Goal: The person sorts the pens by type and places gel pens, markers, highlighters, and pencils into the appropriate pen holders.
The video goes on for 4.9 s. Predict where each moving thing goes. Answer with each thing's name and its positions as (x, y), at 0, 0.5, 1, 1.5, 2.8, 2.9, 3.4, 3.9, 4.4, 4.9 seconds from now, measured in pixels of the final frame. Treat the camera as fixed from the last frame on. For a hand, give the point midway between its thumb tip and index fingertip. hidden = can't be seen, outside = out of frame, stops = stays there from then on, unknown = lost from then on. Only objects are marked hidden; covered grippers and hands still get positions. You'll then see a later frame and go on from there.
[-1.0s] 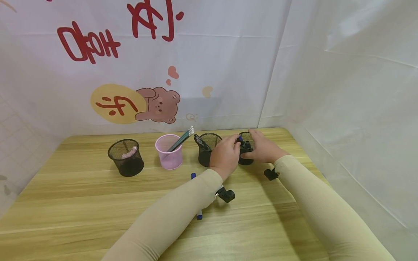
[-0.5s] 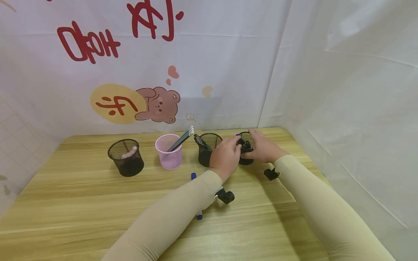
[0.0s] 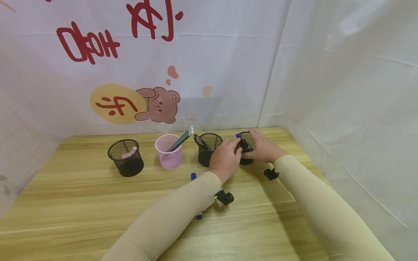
white marker with blue cap: (197, 196) (197, 196) (197, 196) (197, 196) (195, 202) (195, 202) (195, 202) (199, 190) (203, 182) (210, 171)
left hand: (242, 144) (240, 149) (231, 158) (213, 171) (198, 184) (198, 185) (198, 189) (202, 175) (207, 166) (214, 156)

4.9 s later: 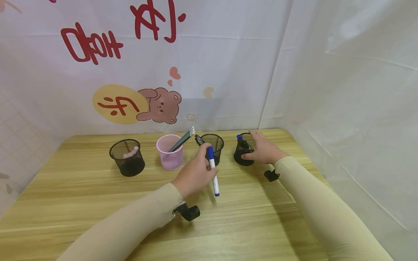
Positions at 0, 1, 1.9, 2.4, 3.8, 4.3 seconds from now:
white marker with blue cap: (213, 171) (228, 142) (230, 133) (234, 133) (243, 142) (244, 141)
left hand: (215, 157) (223, 131) (226, 124) (230, 125) (238, 133) (240, 135)

